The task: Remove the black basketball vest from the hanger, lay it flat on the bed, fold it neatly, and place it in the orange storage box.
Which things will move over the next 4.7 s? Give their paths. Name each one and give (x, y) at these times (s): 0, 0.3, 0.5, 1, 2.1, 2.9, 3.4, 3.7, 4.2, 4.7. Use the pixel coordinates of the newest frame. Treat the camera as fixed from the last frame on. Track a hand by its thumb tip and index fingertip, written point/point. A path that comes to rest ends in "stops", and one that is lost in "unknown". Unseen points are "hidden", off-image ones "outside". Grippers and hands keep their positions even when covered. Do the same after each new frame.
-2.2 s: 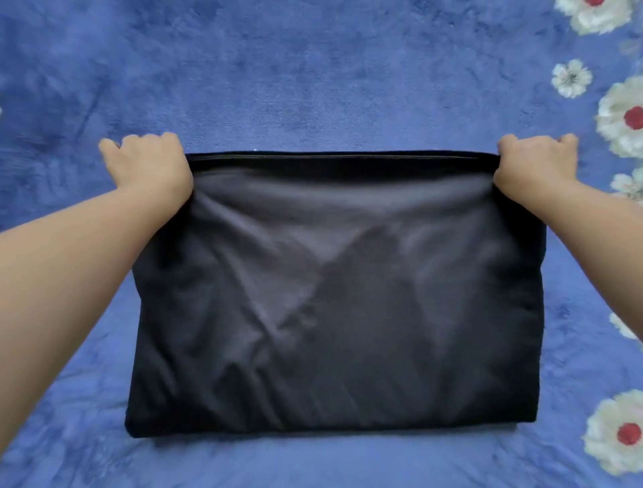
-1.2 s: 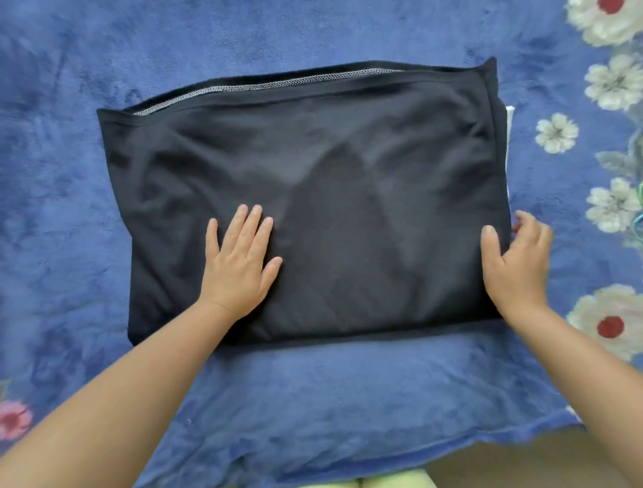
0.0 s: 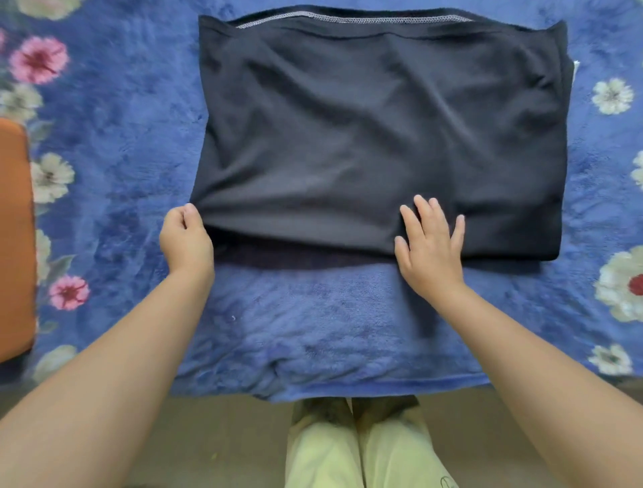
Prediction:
black basketball vest: (382, 136) (371, 143) (369, 145) (336, 144) (448, 141) (283, 126) (271, 128) (269, 129) (282, 135) (284, 115)
left hand: (187, 208)/(196, 229) (181, 221)/(189, 234) (191, 220)/(187, 212) (351, 159)/(364, 139) (495, 55)/(509, 53) (192, 69)/(222, 54) (172, 119)/(219, 105) (193, 181)/(239, 187) (203, 171)/(236, 151) (206, 145)/(230, 136)
right hand: (398, 240)/(403, 218) (392, 237)/(401, 206) (399, 233)/(407, 207) (481, 212)/(495, 211) (553, 225)/(561, 226) (223, 229)/(250, 224) (252, 243)/(230, 243) (339, 219)/(328, 200) (358, 179)/(323, 165) (350, 153)/(336, 134)

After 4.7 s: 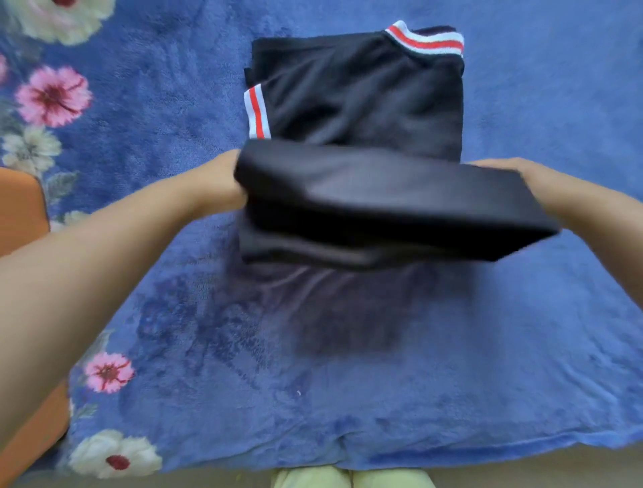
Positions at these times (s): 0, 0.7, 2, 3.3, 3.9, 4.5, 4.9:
black basketball vest: (367, 161) (368, 96) (361, 196) outside outside outside outside
left hand: (272, 194)/(290, 176) (288, 45)/(281, 69) (278, 181)/(274, 150) outside outside outside outside
right hand: (448, 209)/(430, 186) (459, 47)/(471, 81) (441, 188)/(413, 193) outside outside outside outside

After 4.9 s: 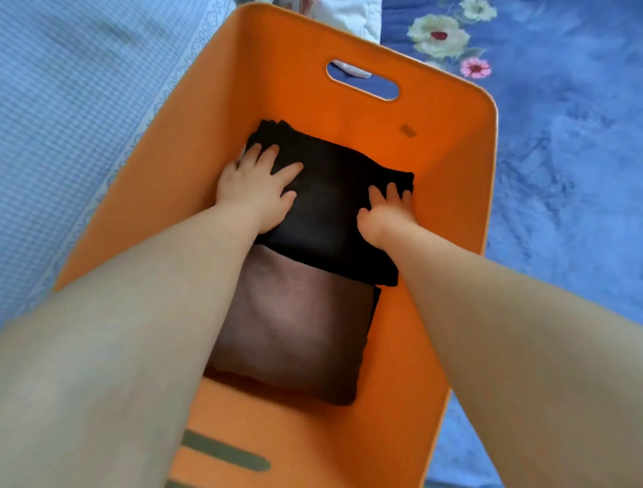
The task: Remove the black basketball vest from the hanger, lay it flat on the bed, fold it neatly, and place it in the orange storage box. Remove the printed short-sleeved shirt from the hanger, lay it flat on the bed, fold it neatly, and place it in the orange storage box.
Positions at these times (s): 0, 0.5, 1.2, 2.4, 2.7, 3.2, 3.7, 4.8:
black basketball vest: (323, 201) (390, 261) hidden hidden hidden hidden hidden hidden
left hand: (292, 184)/(299, 152) (382, 147)/(373, 128) unknown
right hand: (366, 205)/(375, 179) (609, 189)/(574, 133) unknown

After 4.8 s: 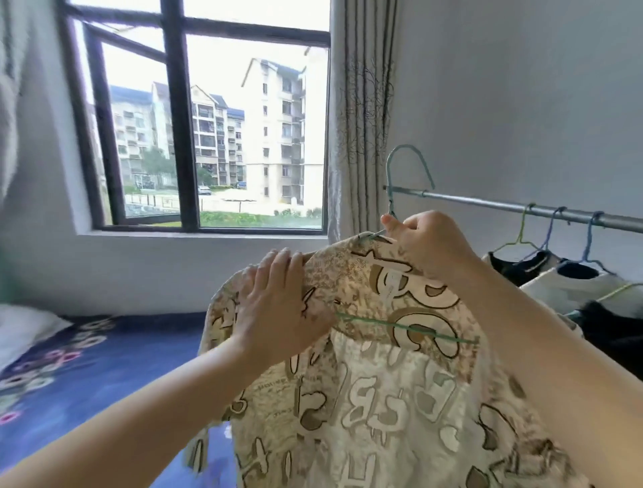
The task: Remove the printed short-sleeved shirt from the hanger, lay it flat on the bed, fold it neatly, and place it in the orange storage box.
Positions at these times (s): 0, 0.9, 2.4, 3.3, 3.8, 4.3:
beige letter-printed shirt: (372, 382) (323, 317) (209, 365) (203, 309) (241, 319) (233, 345)
teal wire hanger: (394, 252) (353, 218) (311, 438) stops
left hand: (340, 308)/(295, 252) (237, 235)/(248, 240) (201, 272)/(211, 270) (121, 251)/(117, 220) (178, 251)/(172, 258) (175, 256)/(175, 265)
right hand: (381, 213)/(415, 247) (346, 191)/(357, 204) (292, 389)/(288, 392) (229, 195)/(238, 213) (251, 220)/(269, 217) (274, 244)/(266, 253)

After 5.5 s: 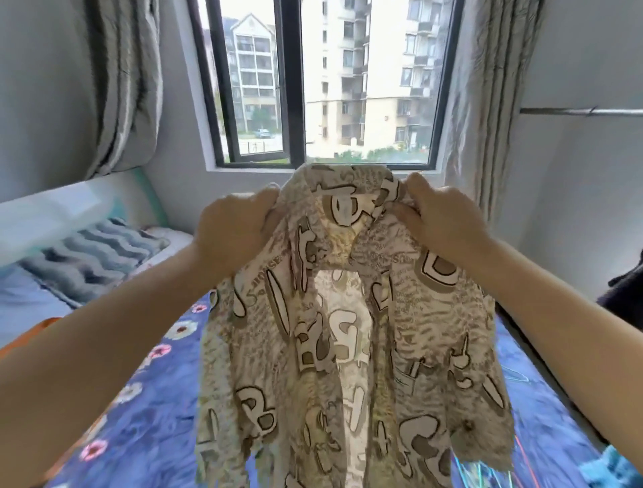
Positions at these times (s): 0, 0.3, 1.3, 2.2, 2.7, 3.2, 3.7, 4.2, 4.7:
beige letter-printed shirt: (347, 347) (284, 355) (263, 335) (276, 383) (280, 374) (277, 372) (275, 375) (271, 375) (260, 374)
left hand: (295, 196)/(264, 214) (230, 212)/(217, 215) (237, 263)/(233, 269) (258, 364)/(251, 365) (275, 391)/(276, 383) (246, 408)/(255, 402) (235, 413)/(240, 409) (212, 387)/(207, 390) (191, 396)/(193, 398)
right hand: (384, 200)/(403, 187) (305, 212)/(329, 196) (292, 265)/(293, 268) (310, 357)/(315, 362) (302, 387)/(307, 383) (296, 414)/(296, 422) (282, 450)/(276, 458) (257, 401)/(260, 385) (244, 394)/(248, 401)

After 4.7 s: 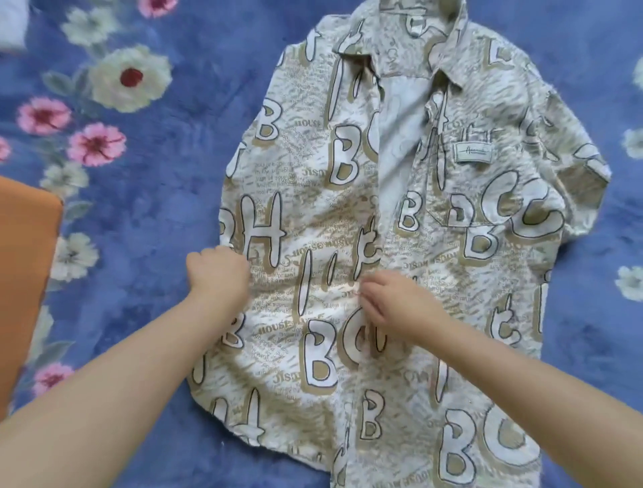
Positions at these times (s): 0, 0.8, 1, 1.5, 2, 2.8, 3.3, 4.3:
beige letter-printed shirt: (387, 247) (397, 204) (394, 193) (381, 198) (375, 201) (404, 198) (408, 200) (397, 203)
left hand: (227, 275)/(232, 272) (376, 45)/(375, 53) outside/(406, 8) (376, 83)/(388, 64) (421, 121)/(418, 88) (482, 160)/(473, 118) (490, 172)/(469, 127) (478, 136)/(457, 95)
right hand: (353, 293)/(353, 288) (444, 45)/(439, 49) (446, 26)/(436, 29) (428, 71)/(413, 21) (579, 116)/(594, 125) outside outside/(616, 150) (545, 64)/(558, 65)

